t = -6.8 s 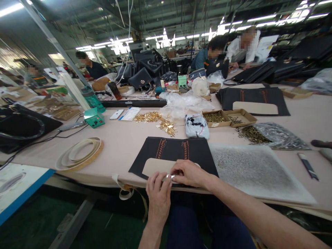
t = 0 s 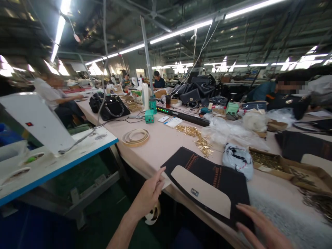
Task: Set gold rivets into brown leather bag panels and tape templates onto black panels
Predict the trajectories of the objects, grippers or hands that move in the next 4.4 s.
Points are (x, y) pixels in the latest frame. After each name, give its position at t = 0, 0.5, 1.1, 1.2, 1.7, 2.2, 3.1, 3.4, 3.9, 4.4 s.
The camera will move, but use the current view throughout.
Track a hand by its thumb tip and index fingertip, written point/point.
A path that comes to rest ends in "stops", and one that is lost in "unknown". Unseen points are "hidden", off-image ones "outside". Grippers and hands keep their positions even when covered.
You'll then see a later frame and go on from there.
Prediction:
curled strip of double-sided tape: (155, 210) (189, 212) (164, 246) (161, 247) (164, 215) (150, 193) (149, 184) stops
small torn piece of tape: hidden hidden hidden hidden (204, 220) (197, 183) (191, 189) (191, 190) (191, 191) (193, 193)
left hand: (164, 181)/(166, 167) (186, 209)/(197, 190) (192, 209)/(196, 216) (191, 209)/(194, 217) (165, 177)/(166, 177) (157, 162)/(158, 161) (187, 200)/(191, 193) (186, 201)/(190, 194) (185, 202)/(191, 191) (186, 200)/(194, 187)

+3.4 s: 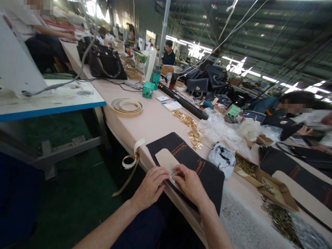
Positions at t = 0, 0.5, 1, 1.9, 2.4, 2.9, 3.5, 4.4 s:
black and brown leather panel with dragonfly ornament: (187, 169) (187, 169) (187, 169) (184, 178) (185, 179) (176, 192) (174, 196) (174, 196)
left hand: (163, 184)/(170, 179) (162, 185)/(171, 177) (163, 183)/(176, 174) (156, 152)/(147, 131) (148, 133)/(145, 126) (157, 152)/(154, 148) (178, 166)/(181, 163) (185, 166)/(184, 167)
right hand: (175, 177)/(173, 171) (174, 177)/(174, 169) (175, 180)/(177, 171) (208, 190)/(204, 191) (232, 189)/(214, 185) (202, 182)/(203, 181) (191, 177)/(191, 172) (191, 174)/(189, 172)

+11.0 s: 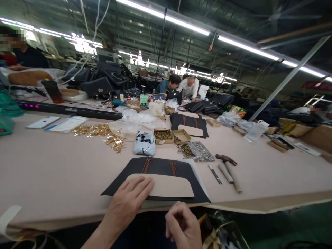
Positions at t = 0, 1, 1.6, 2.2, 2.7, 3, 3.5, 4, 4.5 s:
black and brown stitched leather panel: (157, 180) (170, 217) (167, 203) (167, 208) (161, 207) (166, 209) stops
flat metal slot punch: (215, 174) (215, 174) (215, 174) (214, 170) (184, 170) (184, 167) (188, 169) (184, 172) (181, 173)
left hand: (146, 193)/(155, 182) (165, 188)/(162, 188) (168, 177)/(165, 179) (168, 173)/(165, 178) (168, 171)/(165, 177) (168, 175)/(168, 175) (170, 174)/(173, 170) (170, 174)/(172, 170) (169, 174)/(170, 171)
right hand: (168, 210)/(167, 215) (196, 195)/(191, 190) (181, 184)/(179, 180) (214, 171)/(215, 172) (190, 167)/(189, 167) (187, 167)/(187, 164) (192, 166)/(191, 168) (187, 169)/(187, 172) (185, 170)/(185, 173)

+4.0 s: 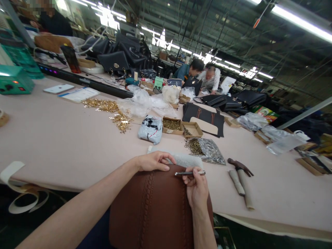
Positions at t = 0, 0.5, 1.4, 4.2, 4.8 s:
claw hammer: (243, 178) (243, 178) (243, 178) (218, 173) (308, 133)
flat metal slot punch: (190, 173) (187, 174) (180, 176) (178, 170) (176, 170)
left hand: (172, 171)/(175, 166) (172, 171)/(173, 166) (173, 172)/(172, 168) (171, 175)/(171, 178) (171, 175)/(171, 176)
right hand: (195, 170)/(193, 173) (191, 171)/(190, 173) (179, 174)/(180, 177) (219, 189)/(215, 170) (242, 167)/(255, 123)

